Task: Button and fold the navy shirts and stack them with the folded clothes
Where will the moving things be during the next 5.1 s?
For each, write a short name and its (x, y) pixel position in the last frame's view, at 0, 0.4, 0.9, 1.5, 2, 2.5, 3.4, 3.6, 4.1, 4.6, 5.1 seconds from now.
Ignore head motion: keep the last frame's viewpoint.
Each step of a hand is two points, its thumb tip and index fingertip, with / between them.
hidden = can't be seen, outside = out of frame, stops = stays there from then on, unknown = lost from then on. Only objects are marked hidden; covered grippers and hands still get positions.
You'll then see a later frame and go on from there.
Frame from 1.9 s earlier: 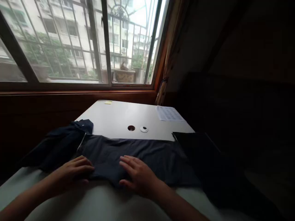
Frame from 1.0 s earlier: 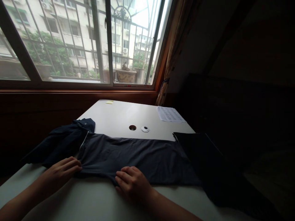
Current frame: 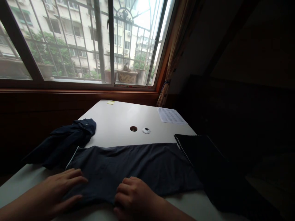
left hand: (84, 190)/(95, 177) (114, 164)/(117, 150) (98, 163)/(100, 148) (91, 159)/(89, 147) (100, 168)/(105, 154) (112, 220)/(132, 198) (129, 197)/(142, 182) (129, 194)/(140, 178) (113, 164)/(118, 152) unknown
right hand: (115, 208)/(119, 201) (119, 166)/(118, 152) (131, 162)/(131, 149) (163, 151)/(162, 143) (157, 166)/(154, 152) (168, 170)/(166, 155) (168, 167)/(167, 153) (167, 162)/(168, 150) (144, 158)/(145, 146) (162, 145)/(163, 138) (164, 145)/(162, 137)

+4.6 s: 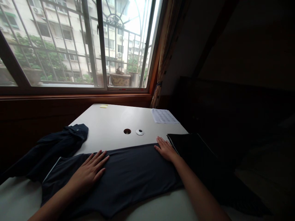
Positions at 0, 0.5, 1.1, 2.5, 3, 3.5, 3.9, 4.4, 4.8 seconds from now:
right hand: (155, 146)/(157, 139) (157, 146)/(155, 138) (159, 148)/(160, 141) (144, 161)/(143, 149) (155, 160)/(153, 150) (157, 160)/(155, 149) (164, 162)/(162, 156) (170, 165)/(176, 155) (172, 170)/(176, 164)

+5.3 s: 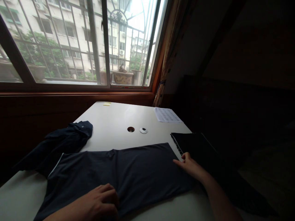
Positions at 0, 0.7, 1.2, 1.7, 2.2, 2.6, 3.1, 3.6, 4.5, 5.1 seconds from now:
navy garment with white trim: (121, 177) (121, 178) (121, 177) (114, 180) (109, 180) (110, 180) (137, 174) (139, 175) (138, 174) (125, 176)
left hand: outside (112, 207)/(124, 185) (113, 174)/(119, 160) (107, 176)/(114, 162) (104, 175)/(112, 164) (105, 173)/(112, 162) (119, 163)/(124, 162) (138, 149)/(136, 148) (125, 139)/(123, 138) (100, 150)/(99, 147)
right hand: (176, 159)/(181, 159) (181, 161)/(183, 163) (184, 164)/(180, 163) (149, 148)/(145, 140) (144, 162)/(143, 154) (146, 175)/(143, 157) (174, 163)/(171, 157) (161, 199)/(155, 192) (145, 197)/(141, 193) outside

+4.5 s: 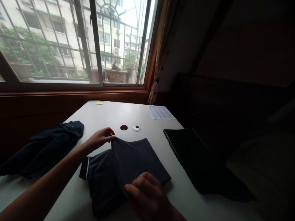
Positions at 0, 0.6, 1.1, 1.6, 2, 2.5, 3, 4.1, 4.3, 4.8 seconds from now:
navy garment with white trim: (128, 171) (116, 174) stops
left hand: (116, 137)/(114, 137) (89, 149)/(90, 147) (89, 152)/(90, 150) (88, 153)/(90, 151) (87, 151)/(89, 149) (87, 152)/(88, 151) (114, 163)/(117, 149) (115, 167)/(117, 151) (105, 164)/(106, 149) (81, 161)/(84, 150)
right hand: (132, 192)/(127, 189) outside (94, 217)/(94, 207) outside/(93, 220) outside outside (125, 175)/(125, 157) (131, 151)/(133, 141) (137, 147)/(138, 138) (143, 147)/(144, 140)

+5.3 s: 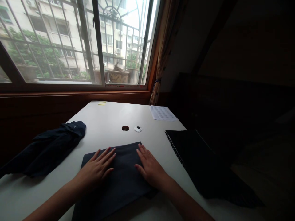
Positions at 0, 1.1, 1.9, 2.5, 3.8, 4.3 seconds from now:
left hand: (112, 170)/(117, 155) (103, 180)/(109, 163) (128, 193)/(133, 171) (93, 220)/(95, 194) (75, 185)/(80, 170) (75, 186)/(78, 168)

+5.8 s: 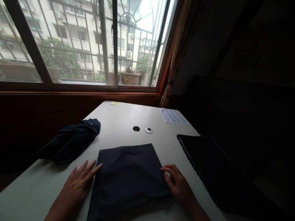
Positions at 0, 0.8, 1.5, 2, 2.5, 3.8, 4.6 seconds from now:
navy garment with white trim: (129, 176) (131, 171) (144, 168) (154, 167) (155, 167) (155, 164) (155, 163)
left hand: (90, 177)/(99, 166) (103, 157)/(106, 148) (124, 158)/(124, 155) (130, 167)/(130, 165) (145, 145)/(146, 137) (138, 140)/(139, 135) (138, 140)/(139, 134)
right hand: (166, 174)/(161, 171) (168, 176)/(167, 168) (177, 165)/(177, 159) (171, 139)/(169, 133) (153, 149)/(153, 141) (171, 143)/(170, 141) (170, 143)/(172, 141)

